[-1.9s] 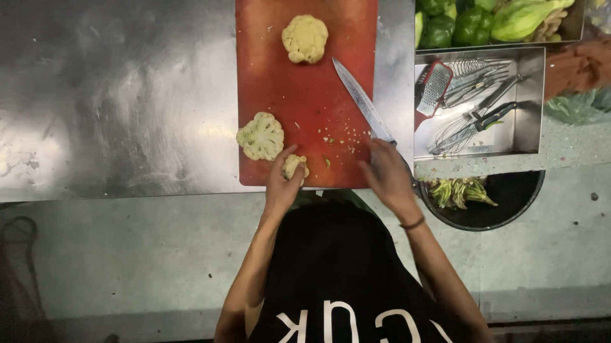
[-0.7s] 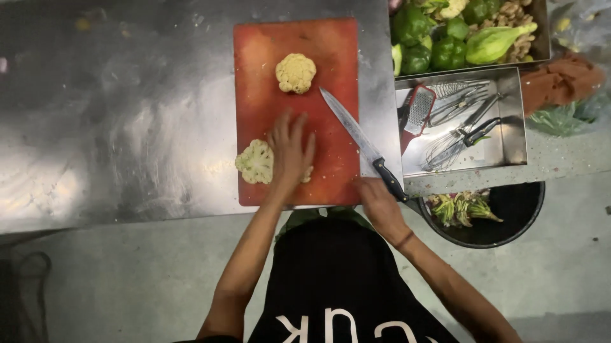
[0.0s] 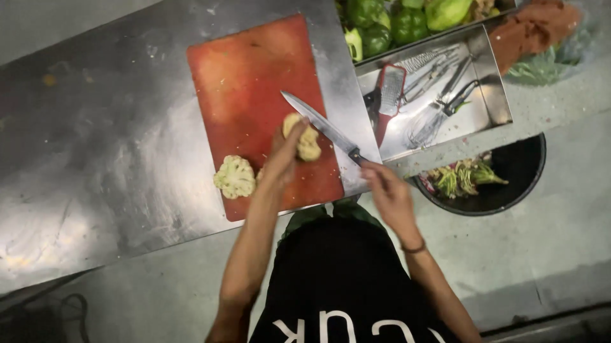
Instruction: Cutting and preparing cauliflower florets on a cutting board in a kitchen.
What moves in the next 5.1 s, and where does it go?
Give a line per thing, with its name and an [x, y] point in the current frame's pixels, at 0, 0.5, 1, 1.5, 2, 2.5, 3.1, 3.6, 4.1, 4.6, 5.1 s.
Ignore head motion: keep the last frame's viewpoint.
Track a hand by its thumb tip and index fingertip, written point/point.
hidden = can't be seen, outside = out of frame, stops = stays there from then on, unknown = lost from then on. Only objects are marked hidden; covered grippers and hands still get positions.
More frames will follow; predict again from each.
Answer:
round cauliflower head: [303, 137] [324, 179] [338, 190] [325, 192] [293, 195] [308, 172] [310, 163] [318, 179] [307, 179] [312, 158] [296, 156]
pale cauliflower piece: hidden hidden hidden [429, 172] [538, 184] hidden hidden hidden hidden hidden hidden
left hand: [303, 119]/[299, 119] [326, 166]/[316, 155] [341, 177]/[341, 169] [323, 177]/[324, 166] [286, 179]/[290, 171] [310, 169]/[290, 162] [310, 164]/[296, 159] [309, 171]/[307, 164] [288, 161]/[302, 163] [260, 133]/[269, 135] [289, 138]/[292, 152]
right hand: [370, 175]/[367, 163] [333, 187]/[332, 175] [354, 180]/[352, 178] [453, 163]/[429, 180] [506, 205]/[518, 204] [366, 167]/[371, 146] [346, 160]/[348, 143] [321, 153]/[319, 159] [311, 152]/[308, 160] [321, 131]/[309, 141] [302, 127]/[299, 142]

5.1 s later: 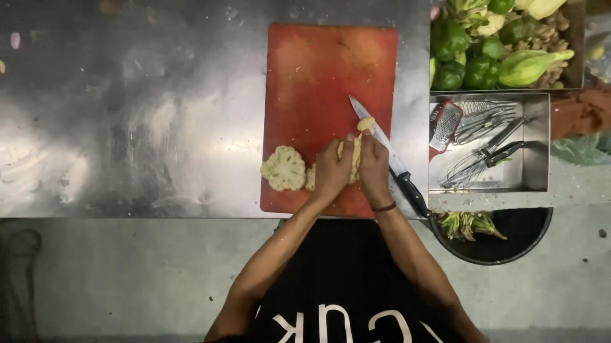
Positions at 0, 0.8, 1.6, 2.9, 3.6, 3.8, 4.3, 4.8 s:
round cauliflower head: [351, 159] [337, 149] [344, 156] [368, 177] [358, 178] [337, 169] [361, 172] [360, 172]
left hand: [351, 139]/[345, 153] [330, 133]/[333, 134] [355, 156]/[347, 143] [383, 179]/[371, 164] [347, 160]/[355, 170] [328, 155]/[340, 165] [354, 161]/[353, 172] [363, 166]/[357, 174]
right hand: [365, 133]/[356, 146] [356, 138]/[349, 135] [362, 141]/[355, 151] [380, 164]/[365, 165] [368, 161]/[365, 174] [375, 161]/[370, 178] [375, 159]/[368, 168] [374, 160]/[366, 174]

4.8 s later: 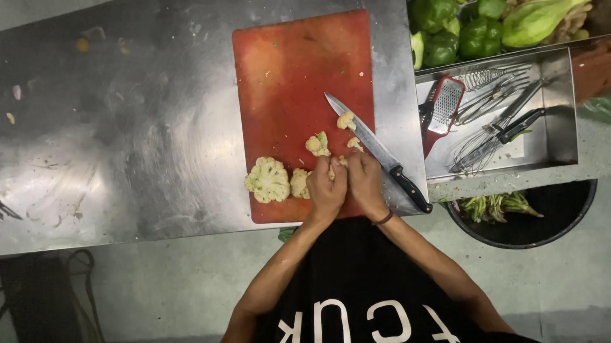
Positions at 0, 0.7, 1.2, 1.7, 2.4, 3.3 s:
black-handled kitchen knife: [378, 152] [378, 152] [378, 152] [372, 143] [384, 167] [368, 235]
round cauliflower head: [339, 167] [348, 170] [339, 167] [327, 196] [320, 189] [318, 198]
left hand: [338, 160]/[335, 169] [294, 154]/[295, 158] [337, 177]/[335, 149] [324, 199]/[320, 182] [323, 199]/[310, 181] [314, 207]/[306, 198]
right hand: [352, 152]/[349, 167] [358, 150]/[349, 158] [350, 173]/[344, 160] [388, 183]/[387, 153] [393, 208]/[402, 204] [386, 257]/[395, 251]

